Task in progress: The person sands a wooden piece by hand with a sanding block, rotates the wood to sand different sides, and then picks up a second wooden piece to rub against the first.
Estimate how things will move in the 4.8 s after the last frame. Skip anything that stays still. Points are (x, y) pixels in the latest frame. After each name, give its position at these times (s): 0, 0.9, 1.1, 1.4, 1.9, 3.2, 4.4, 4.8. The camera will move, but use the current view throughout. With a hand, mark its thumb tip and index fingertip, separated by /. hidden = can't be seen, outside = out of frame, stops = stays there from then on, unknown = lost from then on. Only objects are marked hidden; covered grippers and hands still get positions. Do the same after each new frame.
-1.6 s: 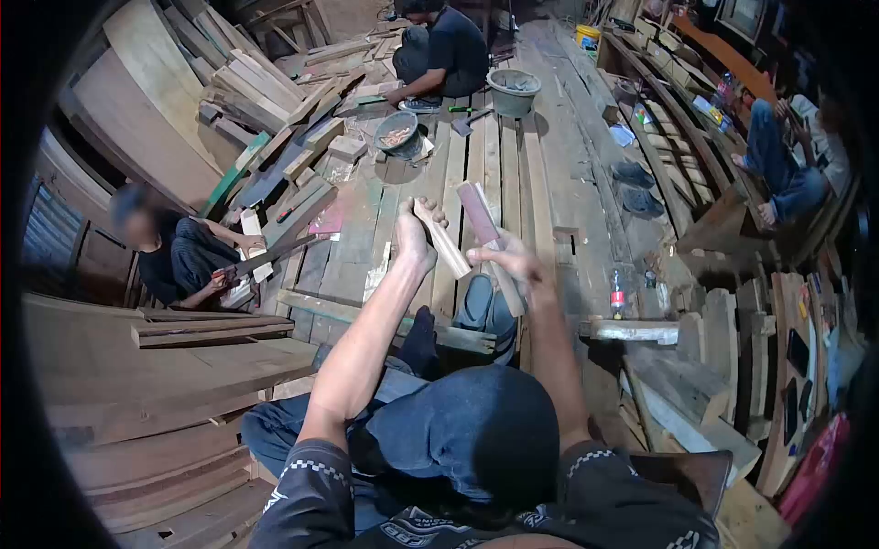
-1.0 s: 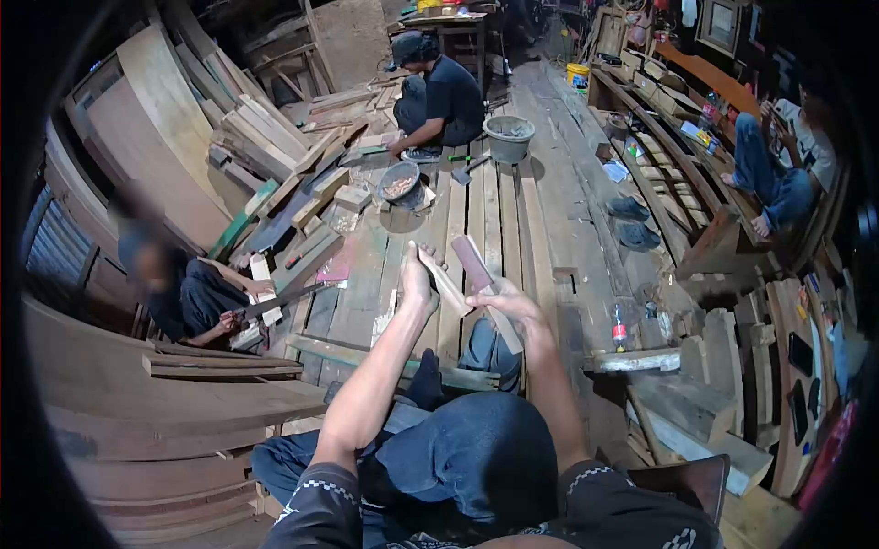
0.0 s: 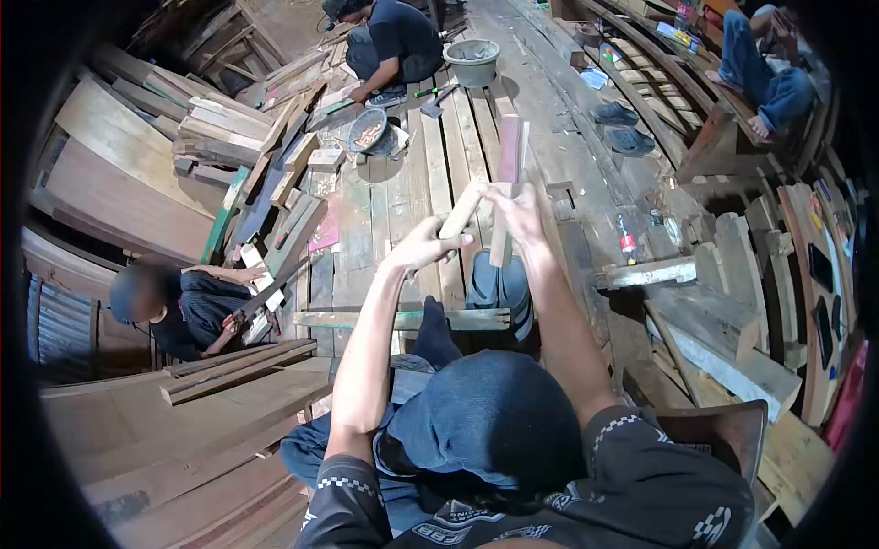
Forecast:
small pale tapered wooden piece: (460, 214) (431, 206) (436, 205) (426, 208) (431, 200) (439, 202) (432, 195) (430, 192)
sanding stick with purple sandpaper: (505, 185) (454, 195) (467, 193) (453, 204) (466, 202) (471, 189) (501, 184) (506, 185)
left hand: (474, 240)/(470, 233) (444, 225)/(435, 198) (439, 234)/(429, 209) (433, 229)/(434, 209) (433, 223)/(435, 208) (434, 232)/(436, 212) (425, 229)/(427, 215) (425, 226)/(425, 209)
right hand: (482, 186)/(494, 174) (452, 221)/(452, 169) (465, 217)/(465, 167) (454, 229)/(453, 181) (456, 216)/(465, 167) (463, 214)/(468, 170) (493, 205)/(502, 172) (487, 189)/(500, 175)

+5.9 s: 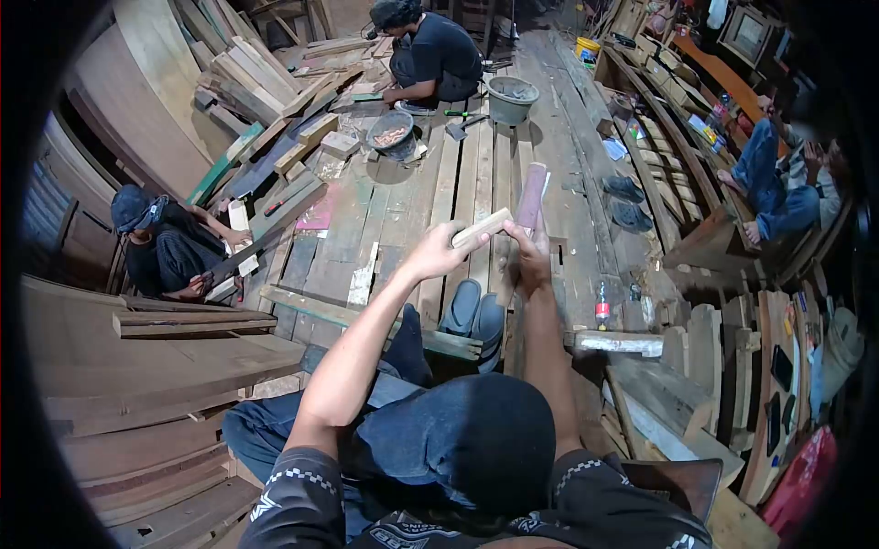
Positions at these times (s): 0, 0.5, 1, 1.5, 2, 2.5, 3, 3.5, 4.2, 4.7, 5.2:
small pale tapered wooden piece: (481, 231) (487, 226) (492, 225) (489, 227) (490, 234) (474, 233) (464, 221) (453, 215) (462, 223) (484, 243) (452, 222)
sanding stick with purple sandpaper: (526, 220) (528, 220) (531, 221) (531, 223) (530, 222) (511, 226) (520, 225) (502, 228) (495, 236) (507, 240) (488, 242)
left hand: (485, 237)/(470, 245) (487, 230)/(484, 251) (492, 232)/(486, 254) (492, 241)/(490, 250) (478, 263)/(485, 238) (480, 249)/(480, 240) (484, 228)/(456, 217) (448, 198)/(462, 216) (457, 242)/(455, 218) (470, 257)/(476, 232) (445, 239)/(449, 210)
right hand: (508, 224)/(516, 209) (507, 227)/(512, 215) (517, 221)/(510, 221) (526, 215)/(516, 221) (519, 219)/(508, 221) (492, 237)/(501, 202) (507, 224)/(503, 208) (498, 221)/(502, 199) (495, 229)/(489, 211) (505, 233)/(496, 219) (491, 235)/(485, 219)

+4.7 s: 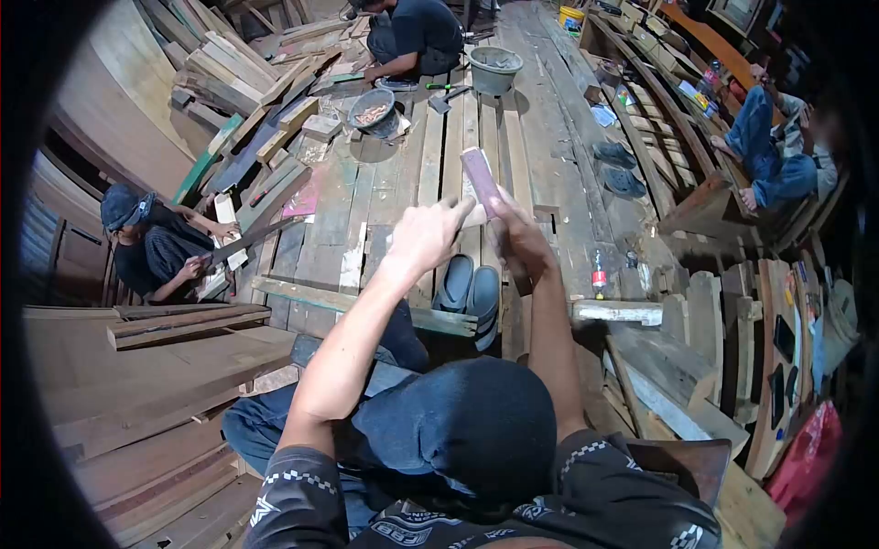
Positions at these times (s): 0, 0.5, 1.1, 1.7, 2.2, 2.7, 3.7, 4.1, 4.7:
small pale tapered wooden piece: (470, 215) (435, 195) (457, 209) (446, 202) (453, 206) (415, 185) (430, 197) (425, 193) (415, 179)
sanding stick with purple sandpaper: (494, 210) (474, 214) (483, 212) (480, 215) (483, 214) (482, 211) (482, 210) (477, 209) (475, 211)
left hand: (456, 231)/(461, 204) (429, 213)/(431, 183) (447, 227)/(452, 200) (438, 219)/(442, 188) (442, 226)/(441, 204) (430, 190)/(420, 178) (412, 171)/(440, 197) (406, 170)/(433, 192) (408, 175)/(421, 183)
right hand: (492, 204)/(481, 189) (476, 206)/(470, 190) (488, 206)/(477, 193) (483, 209)/(473, 194) (486, 211)/(473, 199) (479, 203)/(482, 186) (471, 202)/(468, 193) (468, 204)/(464, 194) (464, 205)/(462, 190)

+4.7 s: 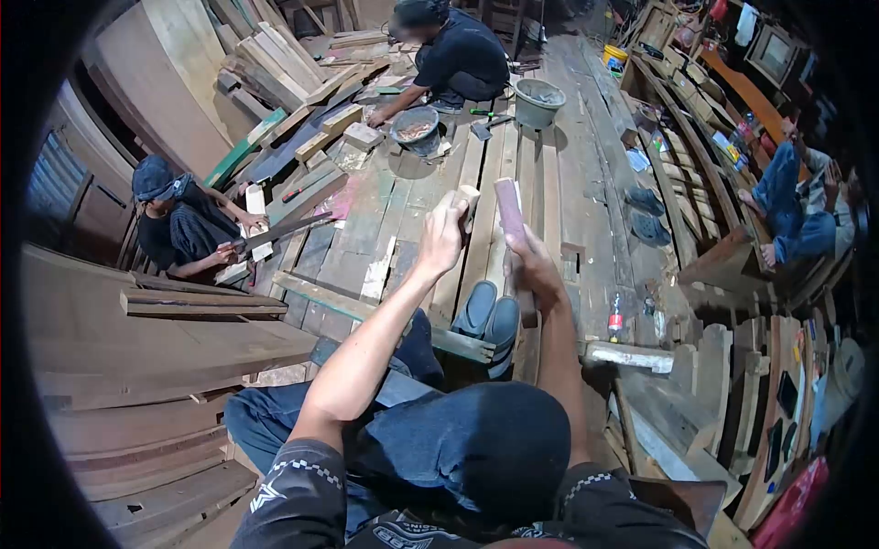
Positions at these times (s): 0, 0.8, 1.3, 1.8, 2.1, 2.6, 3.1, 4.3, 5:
small pale tapered wooden piece: (464, 205) (473, 218) (506, 209) (524, 218) (525, 228) (519, 233) (508, 238) (508, 233) (506, 227)
sanding stick with purple sandpaper: (515, 243) (511, 245) (564, 232) (576, 235) (575, 236) (562, 233) (554, 232) stops
left hand: (459, 200)/(468, 209) (468, 193)/(471, 203) (478, 197)/(474, 203) (496, 216)/(497, 229) (508, 235)/(498, 253) (513, 245)/(501, 258) (508, 232)/(508, 253) (504, 226)/(507, 247) (514, 244)/(505, 240)
right hand: (506, 236)/(505, 222) (484, 250)/(505, 223) (541, 223)/(548, 220) (556, 225)/(568, 208) (556, 224)/(574, 207) (537, 225)/(553, 210) (527, 227)/(533, 219) (526, 227)/(537, 216) (524, 230)/(537, 212)

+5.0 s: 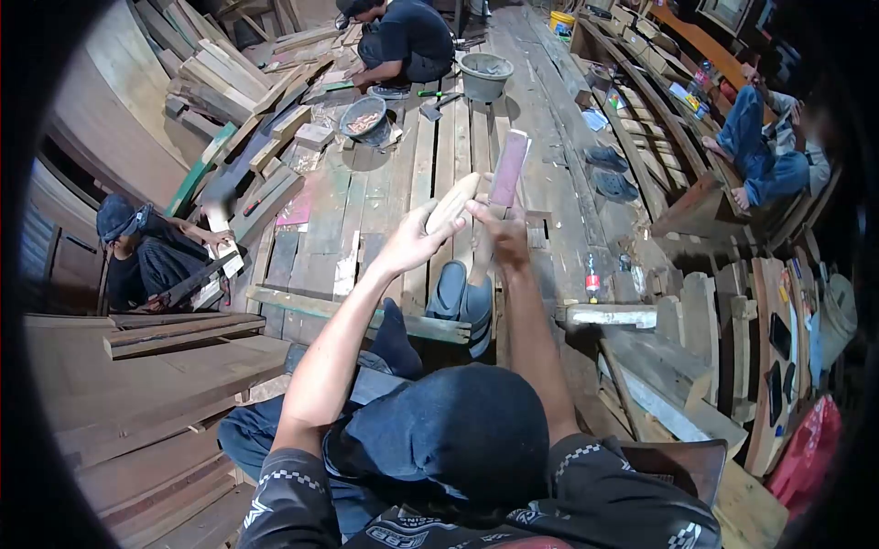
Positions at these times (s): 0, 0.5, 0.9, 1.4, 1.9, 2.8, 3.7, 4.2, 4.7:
small pale tapered wooden piece: (452, 203) (452, 204) (456, 206) (463, 212) (466, 209) (470, 222) stops
sanding stick with purple sandpaper: (500, 202) (500, 203) (504, 202) (516, 208) stops
left hand: (462, 220)/(454, 217) (456, 211)/(452, 224) (463, 220)/(458, 215) (465, 223)/(457, 230) (458, 214)/(459, 231) (470, 242)/(461, 222) (471, 230)/(470, 217) (471, 228)/(477, 238) (472, 229)/(475, 238)
right hand: (469, 204)/(483, 183) (472, 202)/(486, 178) (476, 200)/(488, 183) (497, 196)/(504, 185) (494, 195)/(501, 184) (504, 193)/(502, 187) stops

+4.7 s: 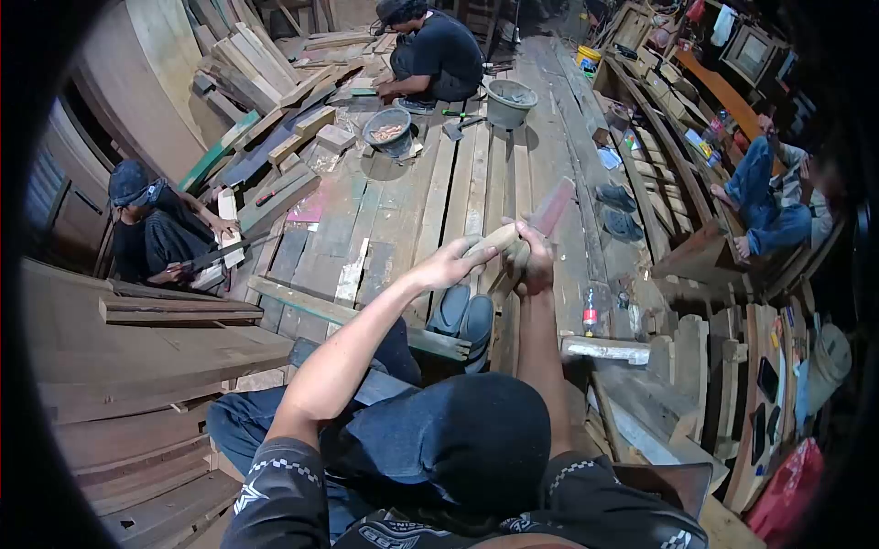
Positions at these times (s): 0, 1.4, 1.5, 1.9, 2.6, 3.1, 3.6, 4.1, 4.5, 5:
small pale tapered wooden piece: (490, 244) (487, 248) (488, 247) (492, 242) (473, 217) (492, 237) (519, 239) (535, 234) (530, 237) (524, 243)
sanding stick with purple sandpaper: (536, 235) (531, 237) (531, 237) (535, 228) (507, 221) (528, 227) (555, 235) (577, 232) (572, 235) (565, 240)
left hand: (495, 250)/(494, 259) (492, 260)/(485, 245) (495, 257)/(487, 243) (494, 251)/(485, 232) (480, 224)/(469, 224) (500, 253)/(487, 235) (528, 251)/(500, 222) (703, 419)/(673, 260) (728, 300)/(643, 217) (704, 313)/(638, 230)
right hand: (523, 224)/(524, 213) (517, 231)/(519, 220) (511, 235)/(507, 226) (516, 228)/(512, 223) (502, 227)/(496, 227) (512, 223)/(512, 221) (544, 221)/(535, 220) (551, 232)/(539, 233) (546, 232)/(537, 236) (551, 227)/(543, 234)

